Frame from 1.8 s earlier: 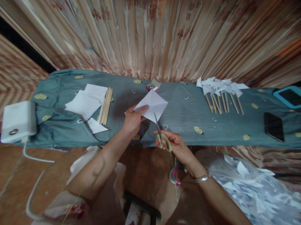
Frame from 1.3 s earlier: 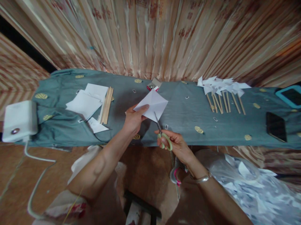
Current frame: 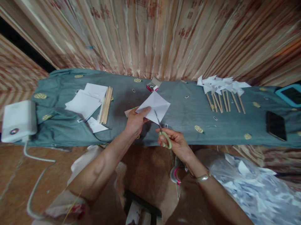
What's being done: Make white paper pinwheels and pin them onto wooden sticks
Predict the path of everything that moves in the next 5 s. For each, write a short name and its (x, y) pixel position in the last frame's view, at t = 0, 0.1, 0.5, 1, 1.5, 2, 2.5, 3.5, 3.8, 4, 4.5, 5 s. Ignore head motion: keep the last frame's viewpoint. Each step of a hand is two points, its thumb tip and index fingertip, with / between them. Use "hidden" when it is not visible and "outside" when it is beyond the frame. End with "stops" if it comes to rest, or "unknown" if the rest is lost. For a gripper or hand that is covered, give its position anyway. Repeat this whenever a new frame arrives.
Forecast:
white paper square: (154, 107) (154, 107) (155, 107) (156, 110) (169, 124) (165, 116) (156, 108) (156, 105) stops
green-handled scissors: (161, 130) (161, 130) (162, 130) (184, 122) (186, 117) (182, 115) (175, 120) (164, 133) stops
left hand: (153, 108)/(150, 107) (153, 107)/(150, 107) (153, 107)/(150, 107) (155, 110)/(152, 108) (167, 118)/(167, 121) (169, 125)/(165, 125) (161, 115)/(157, 113) (159, 112)/(154, 113) (158, 113)/(155, 113) (158, 114)/(155, 115) stops
right hand: (159, 137)/(155, 133) (159, 137)/(155, 133) (159, 138)/(156, 134) (181, 128)/(176, 124) (175, 127)/(179, 119) (172, 120)/(176, 115) (169, 124)/(167, 122) (161, 139)/(158, 137) stops

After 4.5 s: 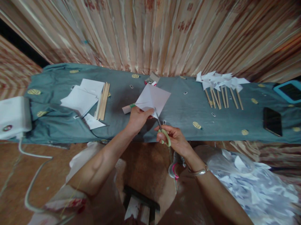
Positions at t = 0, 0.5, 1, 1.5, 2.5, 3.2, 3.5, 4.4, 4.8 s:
white paper square: (153, 101) (154, 101) (155, 101) (156, 101) (156, 101) (156, 102) (156, 102) (151, 99) (168, 124)
green-handled scissors: (161, 128) (161, 127) (161, 126) (161, 126) (161, 125) (161, 125) (161, 125) (170, 122) (187, 112)
left hand: (155, 110)/(152, 110) (156, 111)/(153, 112) (157, 111)/(154, 113) (157, 112)/(154, 113) (157, 112)/(154, 112) (158, 111)/(154, 112) (158, 110)/(154, 110) (153, 104)/(150, 101) (167, 126)/(165, 126)
right hand: (157, 135)/(156, 132) (157, 134)/(156, 131) (156, 133)/(156, 130) (157, 132)/(157, 130) (156, 131)/(156, 130) (154, 133)/(157, 131) (154, 133)/(156, 131) (167, 127)/(166, 128) (177, 117)/(180, 113)

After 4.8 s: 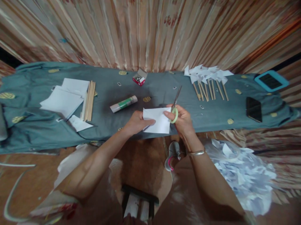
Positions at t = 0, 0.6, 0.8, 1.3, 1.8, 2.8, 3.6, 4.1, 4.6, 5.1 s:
white paper square: (157, 120) (165, 112) (166, 111) (162, 106) (143, 96) (141, 95) (141, 95) (143, 96) stops
green-handled scissors: (174, 106) (185, 103) (186, 103) (181, 103) (160, 111) (154, 122) stops
left hand: (156, 122)/(154, 122) (154, 118)/(150, 121) (152, 116)/(150, 117) (157, 110)/(156, 115) (137, 96)/(140, 98) (135, 94)/(139, 98) (134, 94)/(139, 98) (137, 96)/(141, 99) (137, 97)/(141, 99) (138, 98)/(142, 100)
right hand: (164, 112)/(168, 108) (174, 109)/(178, 105) (175, 108)/(180, 104) (170, 105)/(175, 104) (161, 113)/(154, 115) (151, 129)/(149, 127) stops

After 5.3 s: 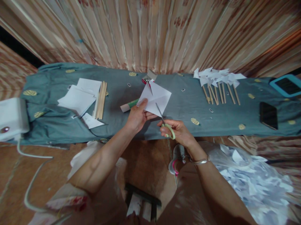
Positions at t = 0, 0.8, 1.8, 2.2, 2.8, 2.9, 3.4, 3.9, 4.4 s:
white paper square: (155, 99) (155, 99) (155, 99) (150, 95) (162, 118) (162, 121) (162, 110) (150, 105) (146, 100)
green-handled scissors: (164, 122) (164, 122) (164, 122) (166, 126) (185, 110) (183, 111) (182, 107) (171, 114) (160, 127)
left hand: (149, 98)/(152, 100) (149, 98)/(152, 101) (149, 99)/(151, 101) (144, 94)/(146, 96) (159, 110)/(156, 116) (160, 113)/(157, 118) (165, 113)/(164, 112) (156, 112)/(151, 107) (151, 106)/(148, 102)
right hand: (160, 130)/(158, 127) (159, 130)/(159, 127) (160, 130)/(159, 128) (163, 134)/(162, 133) (179, 116)/(177, 113) (174, 118)/(175, 115) (170, 113)/(174, 109) (165, 117)/(163, 118) (158, 135)/(155, 134)

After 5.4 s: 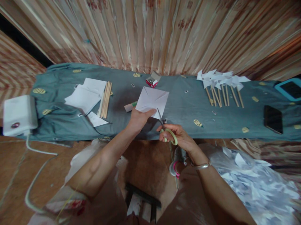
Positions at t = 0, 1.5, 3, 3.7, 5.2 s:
white paper square: (153, 102) (153, 101) (156, 104) (156, 104) (159, 103)
green-handled scissors: (164, 126) (164, 126) (164, 125) (164, 125) (180, 124)
left hand: (157, 110)/(152, 106) (156, 110)/(153, 108) (159, 114)/(156, 111) (159, 113)/(156, 110) (164, 110)/(161, 107)
right hand: (161, 133)/(159, 134) (160, 135)/(159, 133) (159, 134)/(160, 132) (159, 133)/(160, 131) (172, 130)/(175, 127)

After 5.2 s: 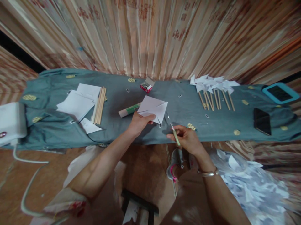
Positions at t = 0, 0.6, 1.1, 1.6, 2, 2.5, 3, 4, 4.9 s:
white paper square: (153, 109) (160, 118) (160, 118) (158, 118) stops
green-handled scissors: (173, 129) (181, 114) (183, 112) stops
green and white glue stick: (130, 109) (130, 109) (130, 109) (130, 109) (130, 109) (130, 109) (132, 110) (156, 122) (170, 118)
left hand: (158, 117)/(155, 113) (159, 124)/(158, 116) (152, 122)/(156, 121) (154, 125)/(157, 121) (154, 126)/(156, 121) (147, 125)/(149, 123) (130, 115)/(128, 105) (152, 126)/(154, 120) (140, 120)/(144, 111)
right hand: (167, 136)/(170, 132) (179, 122)/(185, 119) (185, 118)/(184, 118) (159, 115)/(163, 110) (163, 115)/(166, 110) (172, 117)/(172, 111) (175, 115)/(175, 110) (154, 120)/(152, 119) (169, 117)/(169, 114)

